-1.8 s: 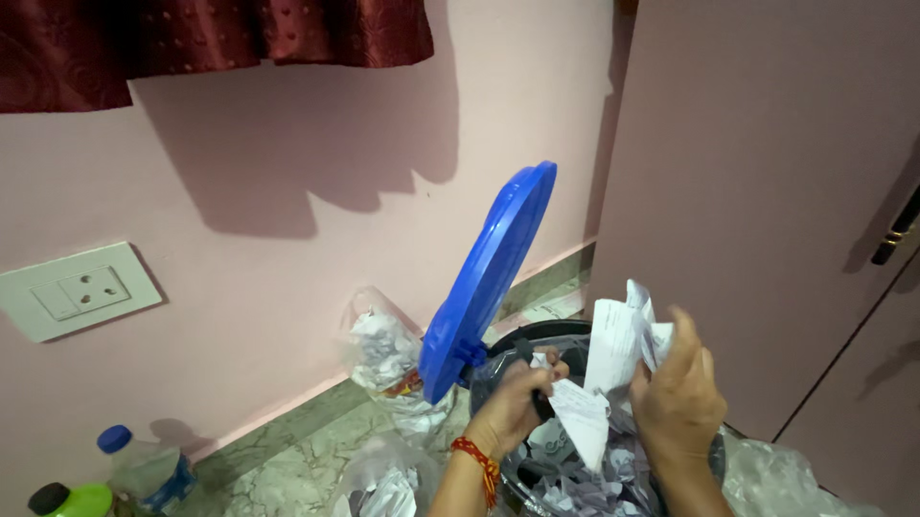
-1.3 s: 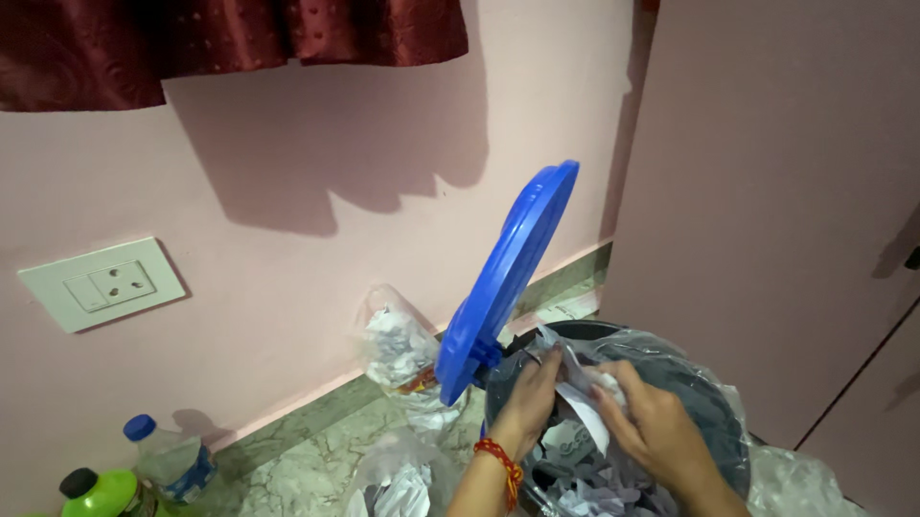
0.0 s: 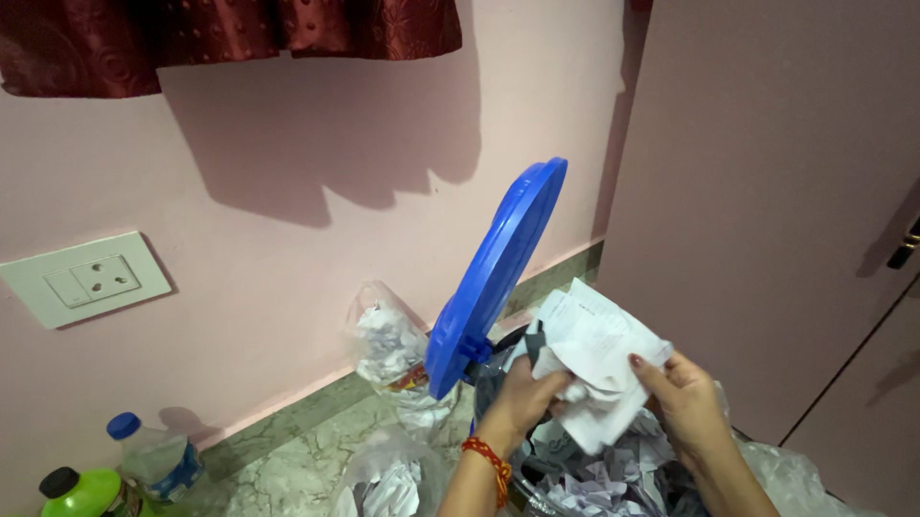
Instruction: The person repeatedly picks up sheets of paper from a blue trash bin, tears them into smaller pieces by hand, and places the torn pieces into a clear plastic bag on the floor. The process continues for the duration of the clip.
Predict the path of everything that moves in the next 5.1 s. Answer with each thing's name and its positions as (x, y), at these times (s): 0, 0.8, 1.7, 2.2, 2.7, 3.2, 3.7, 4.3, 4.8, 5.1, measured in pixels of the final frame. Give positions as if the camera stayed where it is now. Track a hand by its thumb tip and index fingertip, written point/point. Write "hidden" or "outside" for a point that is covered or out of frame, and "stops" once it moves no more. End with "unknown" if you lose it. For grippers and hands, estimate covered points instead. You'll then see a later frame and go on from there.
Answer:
bunch of white paper sheets: (597, 359) (580, 363) (602, 374) (610, 352) (597, 367) (607, 371) (612, 371) (601, 369) (600, 389) (590, 416)
left hand: (568, 374)/(576, 367) (574, 368)/(574, 365) (562, 366)/(552, 362) (528, 340)/(520, 348) (545, 349)/(546, 347) (558, 369)/(564, 382) (551, 357)/(541, 372) (558, 360)/(547, 381) (559, 344)/(537, 337) (570, 371)/(559, 374)
right hand: (637, 361)/(627, 352) (622, 371)/(607, 360) (643, 365)/(649, 361) (681, 358)/(675, 360) (640, 369)/(627, 365) (630, 380)/(635, 361) (662, 358)/(667, 346) (635, 369)/(649, 350) (625, 382)/(633, 371) (605, 391)/(623, 350)

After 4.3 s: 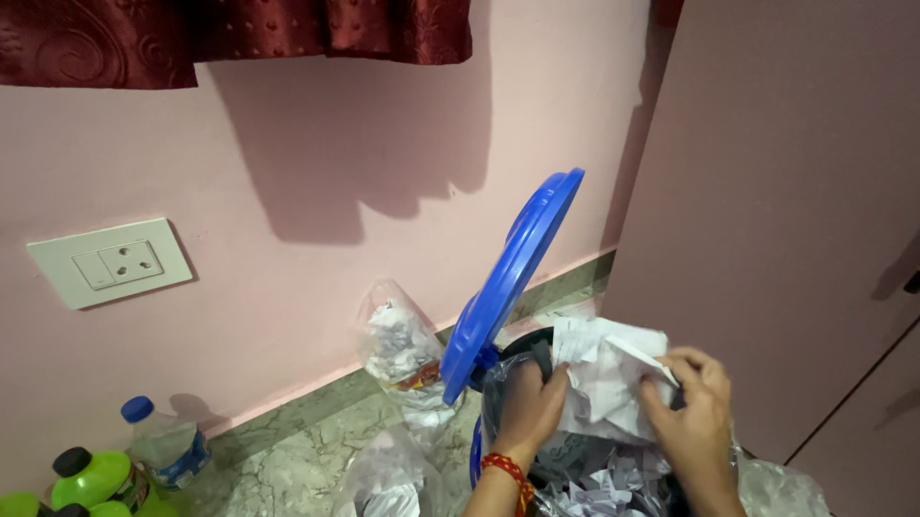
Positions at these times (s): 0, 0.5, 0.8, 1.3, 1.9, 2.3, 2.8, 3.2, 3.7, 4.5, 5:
bunch of white paper sheets: (609, 378) (609, 398) (597, 424) (613, 446) (616, 390) (690, 376) (587, 366) (581, 363) (617, 436) (643, 363) (578, 385)
left hand: (567, 366)/(554, 386) (571, 351)/(549, 342) (580, 377)/(567, 381) (610, 382)/(599, 395) (558, 339)/(552, 345) (533, 338)/(539, 377) (553, 338)/(559, 346) (584, 371)/(582, 358) (600, 381)/(585, 374) (549, 353)/(535, 372) (571, 360)/(560, 384)
right hand: (644, 379)/(659, 361) (632, 392)/(641, 382) (613, 400)/(632, 360) (625, 389)/(647, 409) (704, 360)/(693, 373) (809, 373)/(770, 373) (622, 339)/(627, 345) (611, 347)/(625, 332) (611, 400)/(611, 424) (679, 366)/(668, 372) (600, 384)/(610, 379)

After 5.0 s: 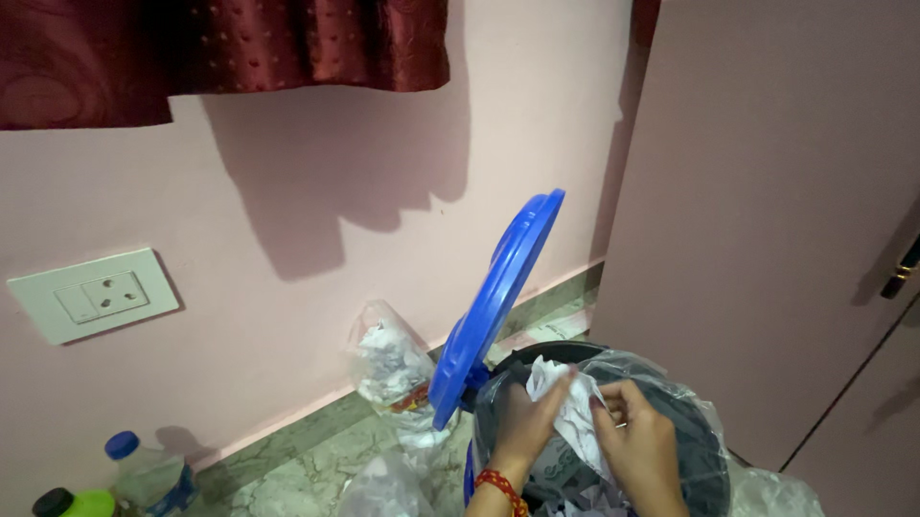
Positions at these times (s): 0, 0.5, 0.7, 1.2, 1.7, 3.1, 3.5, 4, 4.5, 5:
bunch of white paper sheets: (572, 406) (575, 451) (574, 445) (577, 441) (669, 384) (613, 386) (574, 392) (632, 401) outside (409, 480)
open clear plastic bag of paper scraps: (385, 490) (385, 490) (385, 490) (385, 490) (385, 490) (385, 490) (385, 490) (385, 490) outside (395, 489)
left hand: (563, 382)/(555, 406) (581, 403)/(562, 409) (575, 389)/(541, 406) (569, 390)/(576, 398) (513, 373)/(519, 392) (538, 382)/(574, 380) (567, 386)/(564, 382) (589, 506)/(574, 454) outside (355, 495)/(351, 516)
right hand: (594, 404)/(604, 398) (583, 429)/(592, 447) (582, 423)/(592, 427) (585, 438)/(594, 425) (688, 384)/(668, 389) (622, 400)/(636, 399) (579, 461)/(580, 415) (621, 418)/(627, 423) outside (374, 513)/(371, 498)

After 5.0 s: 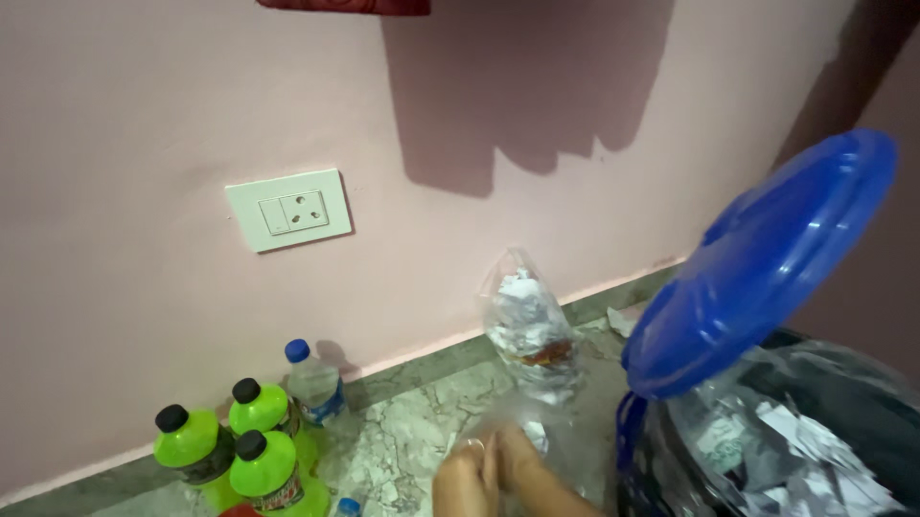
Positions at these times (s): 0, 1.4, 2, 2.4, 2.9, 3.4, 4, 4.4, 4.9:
open clear plastic bag of paper scraps: (525, 445) (519, 440) (533, 435) (586, 438) stops
small paper with green print: (722, 442) (722, 442) (722, 442) (722, 442) hidden hidden (795, 393) (823, 382) (845, 370)
folded plain white paper: hidden hidden hidden hidden hidden hidden hidden (803, 436) (840, 403)
left hand: (490, 443)/(484, 462) (547, 475)/(452, 433) (507, 448)/(461, 438) (652, 482)/(625, 462) (790, 431)/(777, 424) (732, 386)/(723, 391) (806, 372)/(772, 372) (807, 418)/(795, 407) (831, 388)/(828, 370)
right hand: (496, 461)/(491, 446) (548, 390)/(542, 391) (542, 472)/(544, 414) outside/(700, 509) outside (685, 382)/(683, 380) (830, 394)/(811, 389) (873, 394)/(849, 382) (854, 399)/(852, 393)

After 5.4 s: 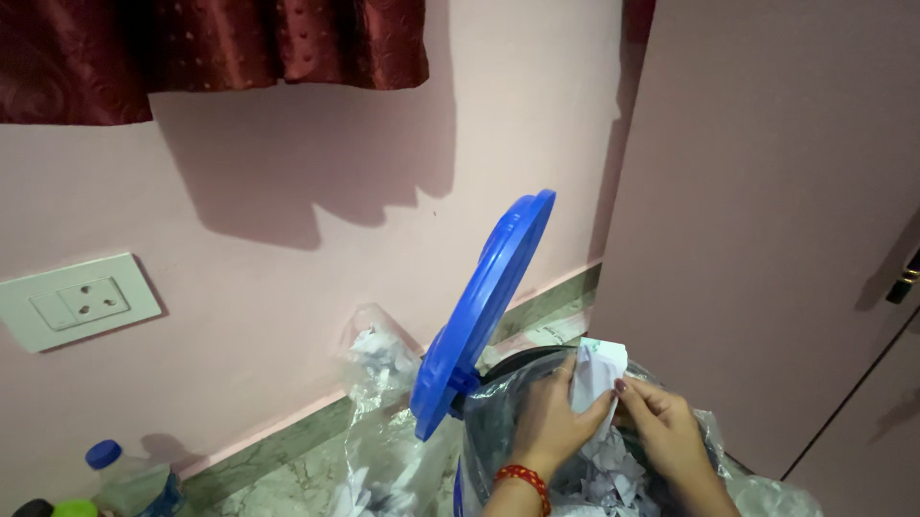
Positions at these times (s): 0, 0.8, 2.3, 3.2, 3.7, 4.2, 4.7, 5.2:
small paper with green print: (601, 350) hidden (657, 350) (503, 371) hidden hidden hidden hidden
folded plain white paper: (597, 381) (595, 383) (583, 388) (535, 403) hidden hidden hidden hidden
white sheet with handwriting: hidden hidden hidden (590, 401) (592, 398) (606, 406) (604, 418) (593, 443)
left hand: (608, 391)/(579, 358) (558, 364)/(577, 376) (572, 376)/(568, 363) (520, 352)/(512, 356) (574, 378)/(574, 371) (563, 369)/(561, 366) (592, 411)/(589, 394) (582, 378)/(603, 385)
right hand: (624, 391)/(607, 380) (646, 381)/(636, 376) (663, 373)/(657, 357) (621, 393)/(619, 393) (624, 386)/(621, 379) (638, 375)/(626, 376) (613, 400)/(607, 389) (608, 399)/(604, 372)

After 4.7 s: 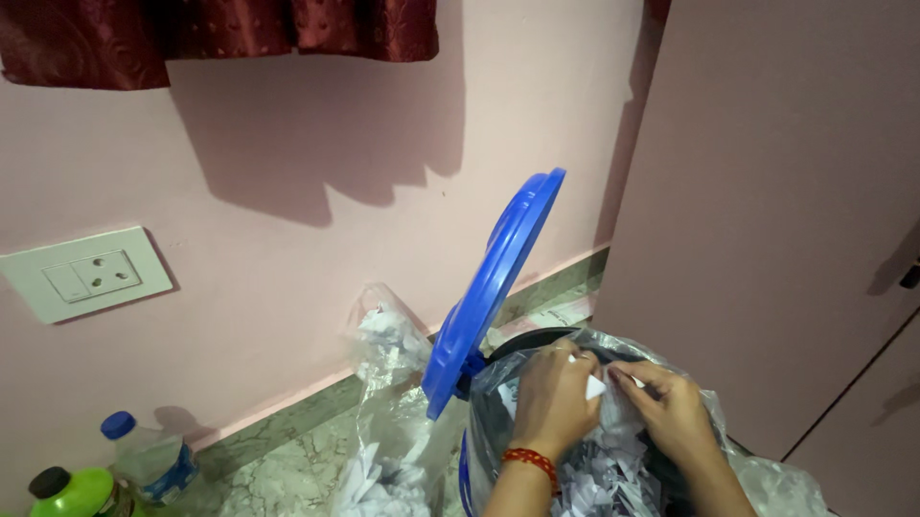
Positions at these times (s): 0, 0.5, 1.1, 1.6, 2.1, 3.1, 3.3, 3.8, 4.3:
white sheet with handwriting: (609, 395) (598, 418) (696, 378) (614, 382) (601, 412) (605, 411) (552, 386) (561, 363) (559, 365)
left hand: (599, 387)/(596, 370) (588, 355)/(609, 363) (539, 350)/(540, 366) (593, 362)/(571, 346) (597, 370)/(588, 382) (589, 361)/(587, 369) (536, 339)/(526, 329) (567, 354)/(554, 358) (560, 377)/(555, 368)
right hand: (619, 377)/(612, 367) (614, 376)/(611, 349) (763, 375)/(759, 379) (664, 363)/(673, 356) (607, 383)/(603, 381) (609, 379)/(604, 364) (626, 368)/(621, 362) (584, 451)/(579, 434) (595, 415)/(580, 395)

